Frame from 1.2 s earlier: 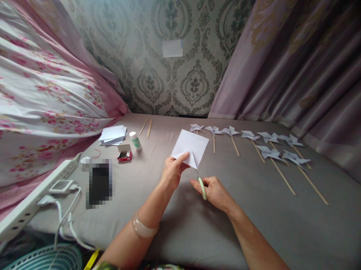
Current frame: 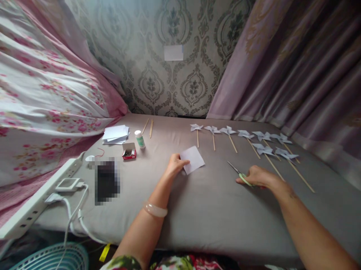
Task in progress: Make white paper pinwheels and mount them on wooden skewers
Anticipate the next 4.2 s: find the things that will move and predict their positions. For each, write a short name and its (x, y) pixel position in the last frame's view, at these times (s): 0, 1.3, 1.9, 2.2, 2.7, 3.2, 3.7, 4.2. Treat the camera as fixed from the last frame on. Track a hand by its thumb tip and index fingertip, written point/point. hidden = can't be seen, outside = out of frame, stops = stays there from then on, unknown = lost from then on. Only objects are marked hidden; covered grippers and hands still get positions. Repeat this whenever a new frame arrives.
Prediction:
white paper square with diagonal slits: (192, 160) (192, 162) (212, 159) stops
green and white glue stick: (140, 140) (140, 140) (140, 140) (141, 137) (145, 135) (211, 155) (210, 156) (225, 144)
left hand: (191, 161)/(188, 161) (175, 158)/(175, 154) (148, 139)/(133, 134) (148, 139)/(136, 134) (147, 137)/(141, 135) (212, 153)/(205, 150) (215, 159)/(206, 153) (206, 165)/(206, 166)
right hand: (236, 180)/(251, 186) (196, 177)/(193, 167) (201, 174)/(206, 166) (202, 172)/(200, 162) (199, 171)/(205, 160) (230, 152)/(219, 156) (215, 163)/(210, 160) (226, 140)/(227, 139)

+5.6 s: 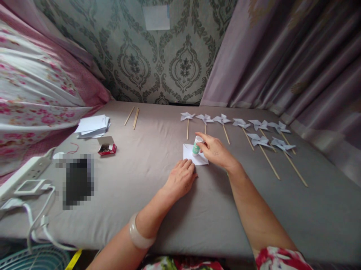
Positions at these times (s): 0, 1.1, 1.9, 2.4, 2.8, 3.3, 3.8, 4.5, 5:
green and white glue stick: (197, 146) (199, 146) (198, 146) (199, 145) (204, 139) (198, 145) (197, 146) (197, 148) (218, 135)
right hand: (197, 143)/(193, 134) (196, 143)/(202, 140) (194, 142)/(196, 137) (197, 143)/(196, 136) (205, 132)/(205, 127) (199, 143)/(192, 135) (193, 141)/(199, 139) (190, 144)/(197, 140) (231, 124)/(229, 133)

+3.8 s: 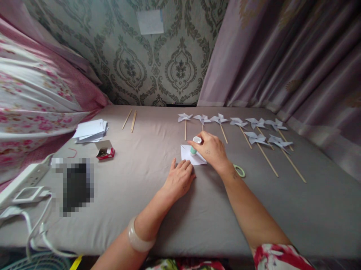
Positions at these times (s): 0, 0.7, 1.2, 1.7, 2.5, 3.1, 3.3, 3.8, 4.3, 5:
green and white glue stick: (195, 147) (194, 148) (215, 135) (186, 149) (122, 132) stops
left hand: (194, 175)/(195, 170) (193, 175)/(194, 171) (192, 176)/(193, 171) (192, 158)/(187, 148) (128, 135)/(126, 136) (127, 137)/(124, 137) (127, 140)/(124, 138) (173, 155)/(173, 154) (189, 166)/(188, 161) (191, 169)/(191, 171)
right hand: (190, 142)/(196, 140) (187, 145)/(194, 140) (228, 124)/(226, 132) (182, 150)/(183, 153) (198, 167)/(196, 165) (202, 166)/(200, 164) (201, 165)/(200, 164) (207, 164)/(202, 160) (207, 164)/(202, 161) (195, 167)/(196, 169)

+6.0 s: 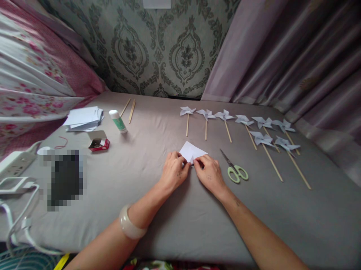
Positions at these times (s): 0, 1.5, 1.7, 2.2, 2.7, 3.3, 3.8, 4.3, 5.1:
right hand: (195, 161)/(194, 164) (198, 166)/(191, 158) (198, 166)/(191, 158) (197, 166)/(191, 158) (197, 166)/(191, 158) (221, 153)/(218, 153) (212, 160)/(210, 160) (214, 158)/(209, 157) (212, 162)/(207, 159)

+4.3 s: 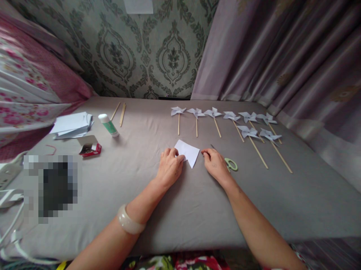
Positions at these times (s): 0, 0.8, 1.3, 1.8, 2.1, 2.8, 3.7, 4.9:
right hand: (205, 153)/(200, 153) (203, 158)/(199, 155) (202, 153)/(199, 153) (195, 153)/(198, 151) (195, 153)/(195, 153) (191, 158)/(187, 156) (193, 160)/(188, 156) (193, 160)/(186, 156)

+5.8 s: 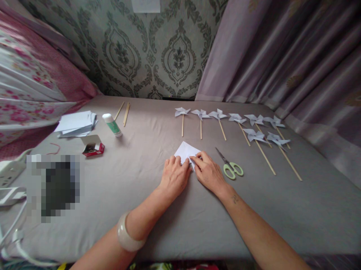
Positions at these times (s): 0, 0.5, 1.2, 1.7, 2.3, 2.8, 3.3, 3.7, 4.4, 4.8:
right hand: (196, 164)/(189, 159) (196, 164)/(189, 159) (196, 164)/(189, 159) (196, 161)/(188, 158) (200, 150)/(192, 147) (190, 142)/(185, 142) (187, 143)/(185, 143) (190, 148)/(187, 148) (190, 152)/(186, 153) (191, 153)/(188, 154)

